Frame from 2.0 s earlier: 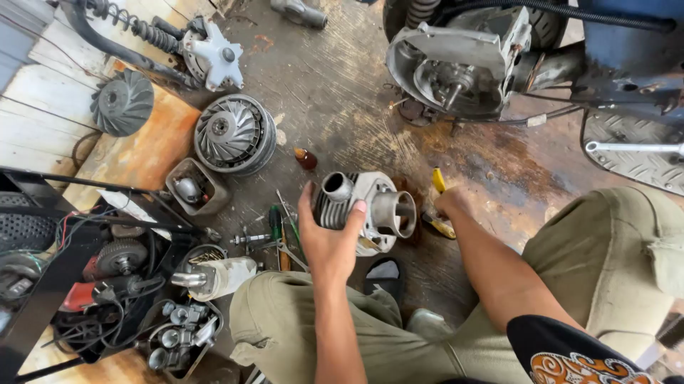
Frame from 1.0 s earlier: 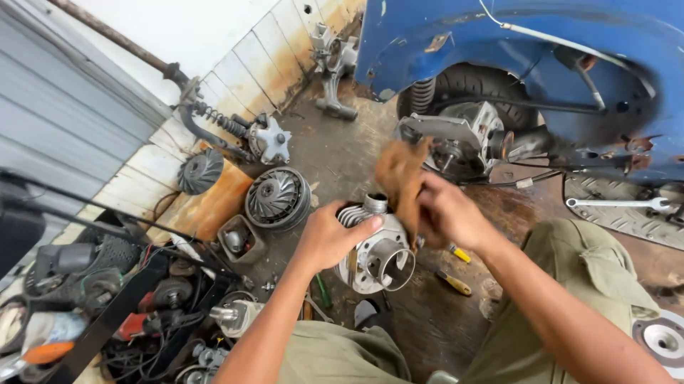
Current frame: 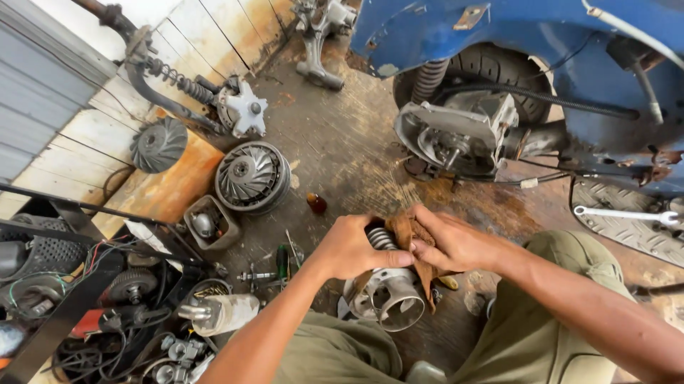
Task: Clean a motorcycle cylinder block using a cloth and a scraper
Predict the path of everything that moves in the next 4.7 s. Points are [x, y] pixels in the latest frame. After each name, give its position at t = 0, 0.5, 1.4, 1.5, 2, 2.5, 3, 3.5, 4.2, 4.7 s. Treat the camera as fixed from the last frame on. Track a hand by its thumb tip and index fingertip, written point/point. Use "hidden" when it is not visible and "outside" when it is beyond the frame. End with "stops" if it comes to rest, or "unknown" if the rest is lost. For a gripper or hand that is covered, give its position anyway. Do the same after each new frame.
finned metal cylinder block: [383, 279] [379, 264] [380, 234] [376, 234] [347, 223] [362, 220] [361, 217] [354, 221] [361, 236] [361, 237]
brown cloth: [417, 247] [433, 211] [421, 222] [411, 217] [402, 212] [433, 225] [435, 228] [414, 216] [442, 246] [437, 258]
left hand: [412, 264]/[380, 251] [374, 235]/[381, 219] [412, 265]/[371, 203] [413, 264]/[370, 201] [392, 251]/[377, 197] [398, 243]/[380, 202] [402, 240]/[378, 201] [397, 237]/[377, 198] [402, 259]/[377, 210] [403, 266]/[376, 215]
right hand: [417, 246]/[411, 226] [447, 205]/[427, 176] [412, 235]/[404, 208] [401, 244]/[405, 203] [394, 226]/[393, 219] [432, 192]/[424, 198] [444, 216]/[435, 208] [402, 239]/[406, 230] [446, 221]/[427, 225] [423, 257]/[398, 233]

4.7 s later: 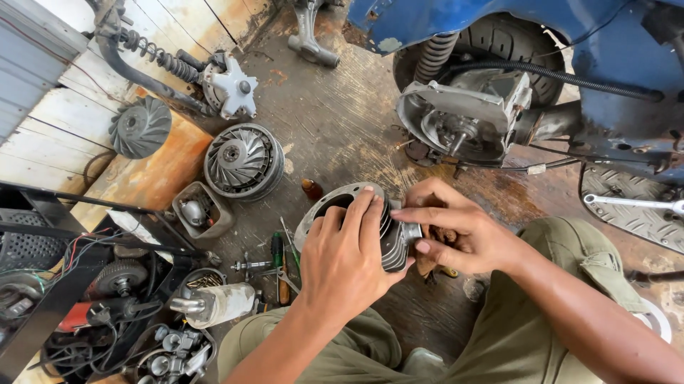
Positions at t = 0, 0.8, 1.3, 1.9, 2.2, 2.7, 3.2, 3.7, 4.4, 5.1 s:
finned metal cylinder block: [358, 224] [360, 227] [357, 226] [354, 223] [362, 216] [382, 200] [359, 210] [359, 212] [356, 208] [352, 214]
brown cloth: [436, 245] [442, 245] [427, 247] [428, 242] [424, 224] [445, 211] [446, 223] [434, 225] [424, 206] [416, 217]
left hand: [402, 255]/[375, 201] [401, 258]/[378, 202] [396, 255]/[376, 198] [395, 249]/[372, 198] [409, 250]/[366, 189] [415, 233]/[370, 207] [403, 239]/[360, 222] [401, 237]/[360, 220] [397, 229]/[359, 217] [389, 231]/[353, 215]
right hand: [423, 245]/[397, 220] [420, 250]/[416, 231] [408, 238]/[406, 223] [413, 226]/[410, 196] [405, 224]/[403, 199] [440, 203]/[432, 178] [424, 226]/[424, 189] [421, 212]/[416, 195] [417, 216]/[412, 177] [413, 227]/[417, 200]

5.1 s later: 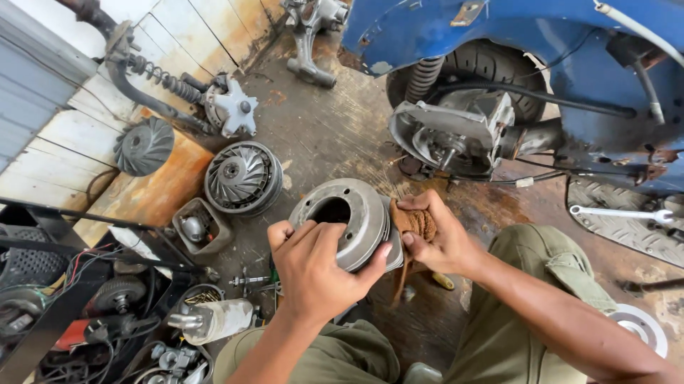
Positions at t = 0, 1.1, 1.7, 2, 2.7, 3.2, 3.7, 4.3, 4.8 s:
finned metal cylinder block: [347, 226] [337, 217] [341, 216] [342, 217] [357, 227] [359, 236] [353, 237] stops
brown cloth: [411, 228] [423, 219] [425, 218] [424, 219] [428, 216] [360, 211] [426, 214] [421, 223] [419, 210]
left hand: [383, 243]/[348, 227] [368, 238]/[332, 225] [366, 238]/[331, 222] [366, 240]/[330, 225] [356, 242]/[331, 228] [355, 231]/[339, 229] [336, 211]/[330, 225] [332, 208]/[326, 226] [304, 194]/[310, 238]
right hand: [408, 238]/[411, 211] [440, 205]/[424, 192] [429, 213]/[424, 196] [437, 206]/[426, 192] [439, 200]/[434, 193] [396, 236]/[380, 231] [436, 175]/[421, 175] [418, 199]/[430, 193] [434, 170]/[427, 183]

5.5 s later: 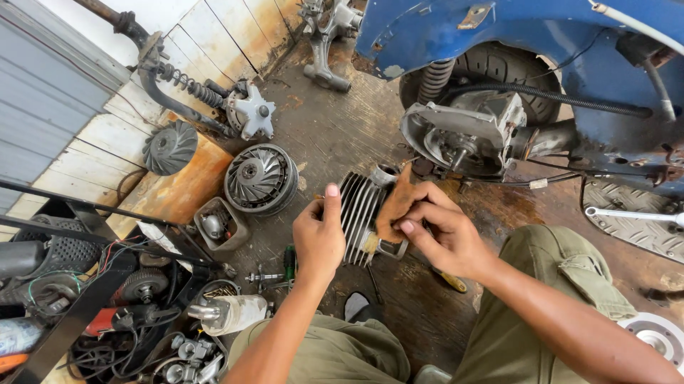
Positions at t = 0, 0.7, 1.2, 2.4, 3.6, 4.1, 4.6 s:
finned metal cylinder block: [366, 217] [363, 204] [360, 209] [355, 200] [354, 198] [371, 221] [353, 220]
brown cloth: [399, 208] [413, 192] [433, 181] [446, 196] [412, 225] [447, 205] [398, 201]
left hand: [332, 190]/[342, 221] [333, 215]/[333, 209] [298, 201]/[329, 218] [294, 189]/[323, 191] [296, 202]/[312, 192] [309, 218]/[333, 213] [341, 221]/[353, 223]
right hand: [405, 228]/[401, 233] [406, 208]/[395, 217] [450, 175]/[431, 178] [452, 199]/[467, 174] [404, 203]/[400, 194] [454, 191]/[461, 178] [369, 238]/[360, 210]

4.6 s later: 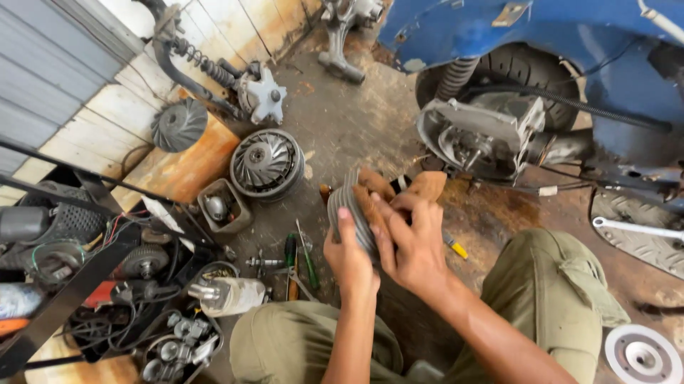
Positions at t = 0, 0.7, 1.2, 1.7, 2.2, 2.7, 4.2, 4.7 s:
finned metal cylinder block: [358, 208] [362, 208] [371, 212] [366, 209] [381, 210] [370, 210] [372, 215] [372, 217]
brown cloth: [408, 192] [438, 233] [441, 227] [405, 229] [435, 226] [413, 214] [447, 274] [412, 270]
left hand: [347, 207]/[357, 211] [324, 212]/[336, 208] [336, 217]/[343, 211] [330, 231]/[346, 220] [345, 230]/[372, 215] [348, 213]/[368, 222] [306, 226]/[328, 199] [304, 230]/[325, 201]
right hand: [375, 226]/[369, 197] [457, 220]/[460, 211] [462, 222]/[453, 224] [390, 252]/[388, 235] [374, 262]/[390, 222] [374, 244]/[373, 203] [433, 260]/[442, 262] [396, 267]/[407, 220]

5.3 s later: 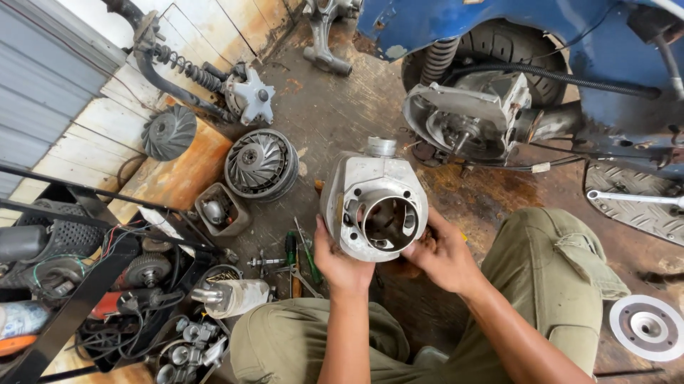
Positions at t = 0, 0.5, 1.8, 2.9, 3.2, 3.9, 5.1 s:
finned metal cylinder block: [376, 207] [352, 199] [457, 185] [645, 248] outside [546, 254] [527, 247]
brown cloth: [411, 256] [414, 252] [448, 272] hidden hidden hidden hidden
yellow utility knife: [463, 237] hidden [489, 201] outside outside outside [670, 365]
left hand: [312, 219]/[334, 201] [293, 215]/[309, 197] [391, 171]/[416, 165] [559, 192]/[600, 203] [616, 171]/[664, 207] [483, 211]/[511, 211] [472, 211]/[494, 212]
right hand: [397, 257]/[396, 230] [429, 188]/[418, 195] [469, 220]/[490, 215] outside outside [618, 314]/[632, 309] [591, 318]/[601, 312]

